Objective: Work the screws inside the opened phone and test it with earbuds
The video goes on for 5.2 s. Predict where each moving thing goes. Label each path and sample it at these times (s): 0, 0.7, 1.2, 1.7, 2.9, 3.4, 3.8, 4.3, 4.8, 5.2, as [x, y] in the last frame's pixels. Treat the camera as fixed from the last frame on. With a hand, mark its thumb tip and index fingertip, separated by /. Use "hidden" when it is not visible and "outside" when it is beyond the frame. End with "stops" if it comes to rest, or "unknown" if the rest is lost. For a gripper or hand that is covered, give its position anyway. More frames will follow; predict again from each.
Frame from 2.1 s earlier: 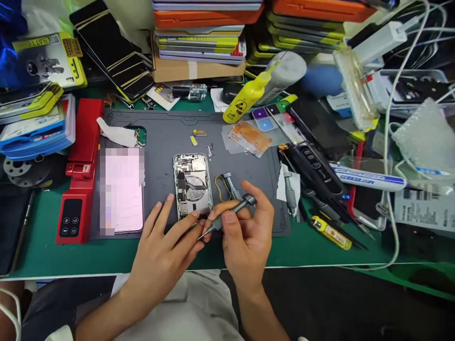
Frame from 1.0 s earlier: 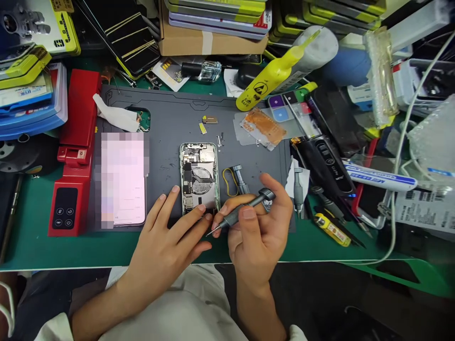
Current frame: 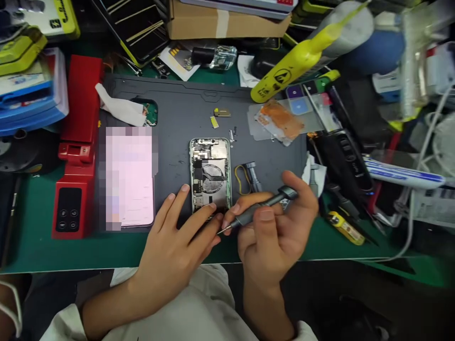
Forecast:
grey precision screwdriver: [256, 210] [296, 245] [252, 221] [250, 235] [252, 234] [287, 247] [256, 250] [251, 251] [250, 239] [247, 231]
left hand: [209, 234]/[221, 218] [205, 231]/[222, 215] [206, 230]/[220, 215] [206, 233]/[220, 222] [181, 176]/[177, 179] [192, 258]/[184, 262] [192, 249]/[197, 242] [187, 246]/[198, 243] [198, 253]/[205, 246] [192, 251]/[210, 246]
right hand: [261, 206]/[281, 177] [271, 233]/[365, 233] [233, 218]/[295, 213] [240, 238]/[265, 230] [229, 226]/[261, 223] [235, 228]/[331, 221] [225, 236]/[315, 232] [233, 243]/[309, 234] [234, 241]/[296, 218] [239, 236]/[293, 204]

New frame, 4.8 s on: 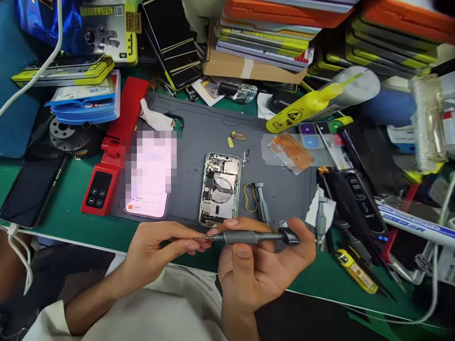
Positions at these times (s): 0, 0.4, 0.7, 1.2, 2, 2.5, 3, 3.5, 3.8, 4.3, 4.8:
grey precision screwdriver: [249, 237] [248, 230] [245, 230] [241, 227] [278, 241] [263, 235] [260, 242] [263, 240] [263, 244] [257, 236] [319, 259]
left hand: [201, 243]/[207, 241] [195, 242]/[212, 241] [195, 243]/[214, 240] [194, 243]/[212, 241] [188, 241]/[188, 263] [192, 244]/[192, 261] [189, 256]/[191, 277] [177, 182]/[181, 175] [187, 167]/[182, 168] [209, 184]/[197, 187] [223, 242]/[204, 243]
right hand: [234, 239]/[290, 221] [239, 236]/[289, 210] [236, 234]/[283, 208] [238, 232]/[275, 202] [256, 235]/[346, 252] [242, 232]/[299, 239] [256, 247]/[287, 248] [255, 235]/[298, 245] [251, 242]/[292, 244] [246, 238]/[283, 236] [293, 248]/[411, 256]

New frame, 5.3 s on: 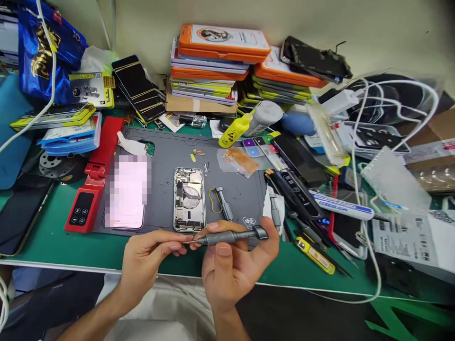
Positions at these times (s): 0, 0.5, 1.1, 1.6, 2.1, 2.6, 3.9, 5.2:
grey precision screwdriver: [226, 237] [216, 217] [199, 210] [208, 209] [218, 221] [210, 218] [217, 214] [236, 217]
left hand: [183, 238]/[188, 240] [183, 243]/[189, 243] [185, 249]/[192, 246] [188, 248]/[198, 245] [178, 242]/[180, 272] [182, 243]/[180, 271] [120, 234]/[120, 210] [117, 220]/[118, 200]
right hand: [221, 241]/[266, 221] [221, 236]/[257, 211] [222, 230]/[243, 202] [237, 233]/[261, 204] [218, 238]/[254, 236] [215, 237]/[243, 231] [229, 240]/[243, 224] [224, 235]/[250, 219]

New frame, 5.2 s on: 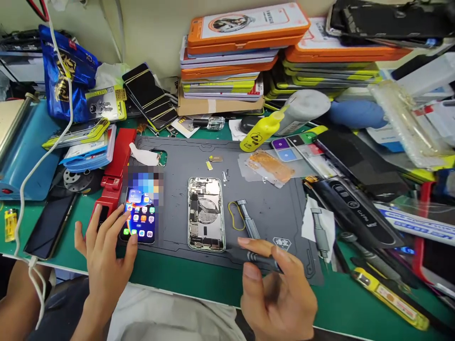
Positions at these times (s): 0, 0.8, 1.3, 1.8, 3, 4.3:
grey precision screwdriver: [256, 260] [299, 272] [271, 228] [254, 237] stops
black earbud case: [250, 124] [250, 124] [250, 124] [250, 124] [272, 99] [299, 228]
left hand: [131, 232]/[131, 213] [153, 241]/[130, 217] [135, 235]/[122, 217] [141, 236]/[121, 214] [134, 235]/[122, 215] [133, 241]/[127, 217]
right hand: [245, 260]/[278, 253] [293, 255]/[358, 248] [264, 226]/[276, 203] [294, 183]/[291, 163] [268, 107]/[271, 86] [181, 245]/[177, 219]

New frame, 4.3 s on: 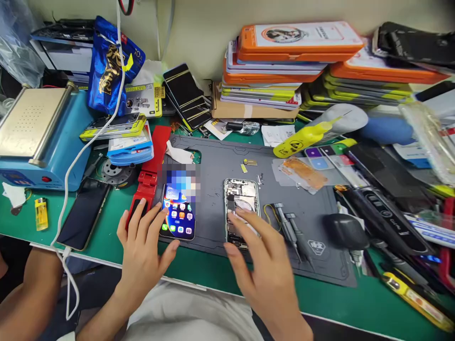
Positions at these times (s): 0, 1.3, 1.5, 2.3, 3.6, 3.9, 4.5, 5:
smartphone with lit screen: [179, 204] [179, 204] [179, 204] [174, 203] [178, 210] [186, 209] [190, 210] [191, 212]
left hand: [174, 236]/[166, 212] [167, 230]/[165, 213] [164, 230]/[162, 212] [177, 223]/[157, 194] [167, 224]/[167, 189] [181, 241]/[171, 187] [192, 241]/[173, 187] [188, 236]/[177, 189]
right hand: [228, 243]/[231, 216] [183, 239]/[186, 214] [181, 241]/[182, 216] [206, 231]/[207, 202] [213, 204]/[209, 176] [199, 230]/[203, 188] [201, 228]/[209, 190] [199, 235]/[209, 193]

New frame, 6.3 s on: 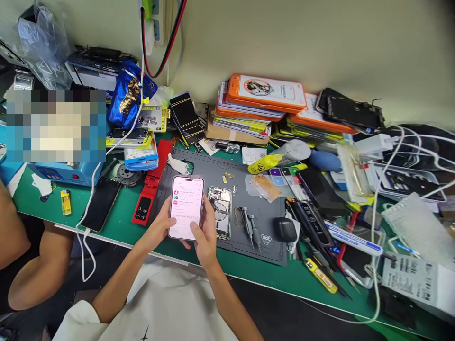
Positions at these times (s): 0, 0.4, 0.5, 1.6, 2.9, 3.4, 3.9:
left hand: [179, 219]/[176, 188] [182, 225]/[175, 189] [183, 227]/[175, 189] [179, 218]/[176, 189] [178, 215]/[174, 189] [183, 226]/[175, 190] [183, 228]/[175, 190]

